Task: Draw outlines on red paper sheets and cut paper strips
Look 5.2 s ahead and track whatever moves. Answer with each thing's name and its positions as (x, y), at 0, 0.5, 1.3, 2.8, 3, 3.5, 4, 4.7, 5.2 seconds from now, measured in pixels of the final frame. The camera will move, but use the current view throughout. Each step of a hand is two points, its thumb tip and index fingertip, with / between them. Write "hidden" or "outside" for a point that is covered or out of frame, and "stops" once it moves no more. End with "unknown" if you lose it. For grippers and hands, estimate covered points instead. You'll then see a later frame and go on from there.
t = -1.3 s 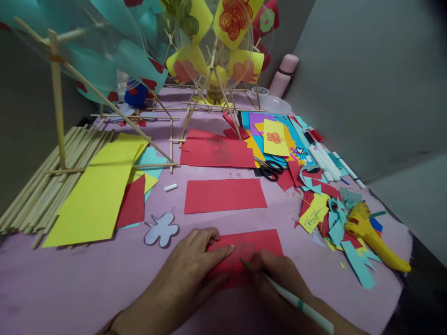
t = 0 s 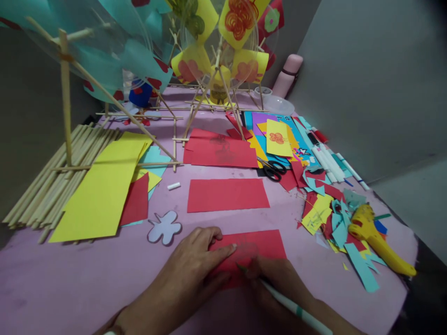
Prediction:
white marker with green tip: (285, 301) (285, 302) (290, 301) (291, 298) (291, 298) (298, 297) (303, 299) (305, 303) (301, 303)
right hand: (251, 275)/(248, 288) (253, 278)/(250, 295) (262, 286)/(254, 299) (258, 271)/(252, 280) (261, 269)/(252, 278) (266, 271)/(267, 283) (272, 277)/(274, 286) (274, 284)/(276, 292) (269, 281)/(270, 294)

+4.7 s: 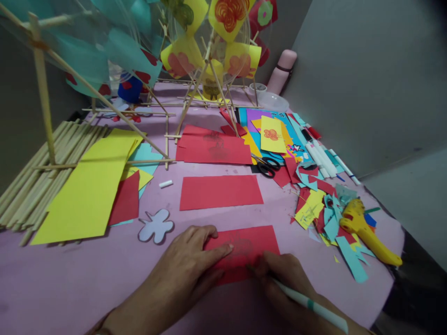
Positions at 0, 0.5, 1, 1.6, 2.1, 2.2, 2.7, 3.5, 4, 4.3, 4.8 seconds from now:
white marker with green tip: (297, 297) (292, 297) (300, 291) (294, 293) (287, 294) (286, 293) (281, 294) (280, 297) (284, 298) (286, 298) (292, 293)
right hand: (267, 279)/(269, 288) (262, 277)/(262, 290) (269, 274)/(273, 282) (260, 269)/(263, 282) (255, 266)/(254, 281) (254, 265)/(251, 279) (251, 268)/(248, 280) (251, 277)/(245, 291) (256, 279)/(249, 292) (258, 279)/(253, 293) (258, 268)/(262, 284)

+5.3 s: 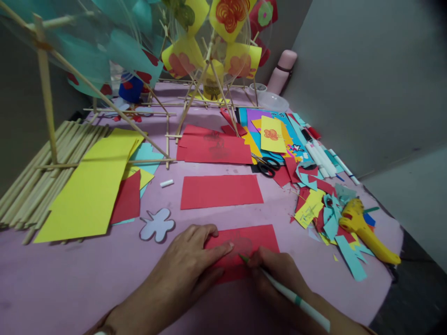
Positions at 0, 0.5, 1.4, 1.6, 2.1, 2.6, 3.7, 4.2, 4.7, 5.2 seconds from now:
right hand: (257, 265)/(252, 276) (261, 266)/(262, 277) (263, 275)/(264, 286) (261, 275)/(261, 286) (256, 266)/(254, 279) (253, 270)/(249, 281) (260, 278)/(256, 289) (256, 271)/(250, 280) (259, 267)/(256, 278) (262, 274)/(262, 284)

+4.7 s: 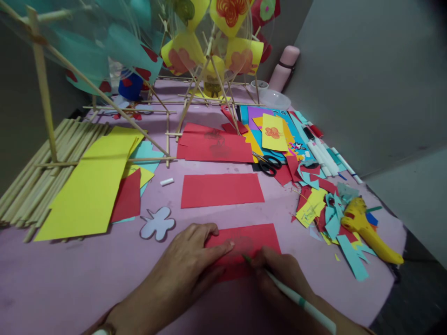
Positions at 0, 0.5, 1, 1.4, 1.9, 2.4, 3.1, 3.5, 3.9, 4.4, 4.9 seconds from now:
white marker with green tip: (290, 292) (294, 294) (292, 295) (287, 294) (286, 296) (292, 294) (292, 294) (289, 293) (289, 295) (300, 281) (302, 298)
left hand: (219, 263)/(236, 244) (219, 263)/(235, 244) (219, 263)/(235, 244) (219, 264)/(235, 245) (219, 263)/(236, 244) (219, 264)/(236, 245) (219, 264)/(235, 245) (219, 264)/(236, 245) (219, 264)/(236, 245) (221, 265)/(228, 236) (221, 265)/(226, 240)
right hand: (260, 267)/(257, 277) (263, 273)/(262, 283) (261, 274)/(262, 286) (258, 270)/(255, 282) (258, 274)/(254, 287) (260, 272)/(260, 285) (263, 275)/(262, 284) (258, 268)/(259, 282) (261, 275)/(260, 287) (264, 260)/(268, 262) (267, 275)/(271, 284)

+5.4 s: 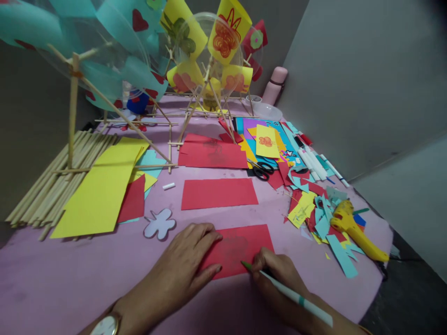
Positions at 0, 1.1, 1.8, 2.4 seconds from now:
white marker with green tip: (287, 291) (282, 251) (308, 211) (291, 218)
red paper sheet with drawn outline: (235, 251) (233, 259) (246, 200) (235, 205)
left hand: (218, 264)/(223, 239) (204, 249)/(200, 250) (203, 181)/(204, 179) (187, 187)/(188, 176)
right hand: (256, 271)/(260, 283) (270, 239)/(270, 233) (286, 195)/(292, 196) (271, 201)/(275, 205)

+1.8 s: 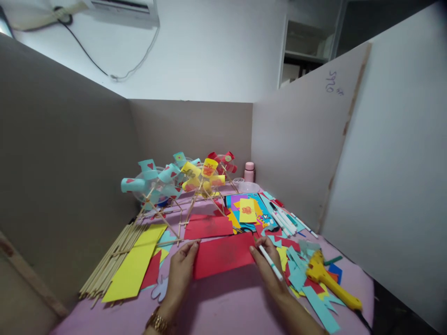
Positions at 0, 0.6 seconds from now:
white marker with green tip: (269, 259) (264, 269)
left hand: (199, 243)/(202, 244) (193, 250)/(194, 244)
right hand: (252, 248)/(257, 249) (247, 256)/(252, 260)

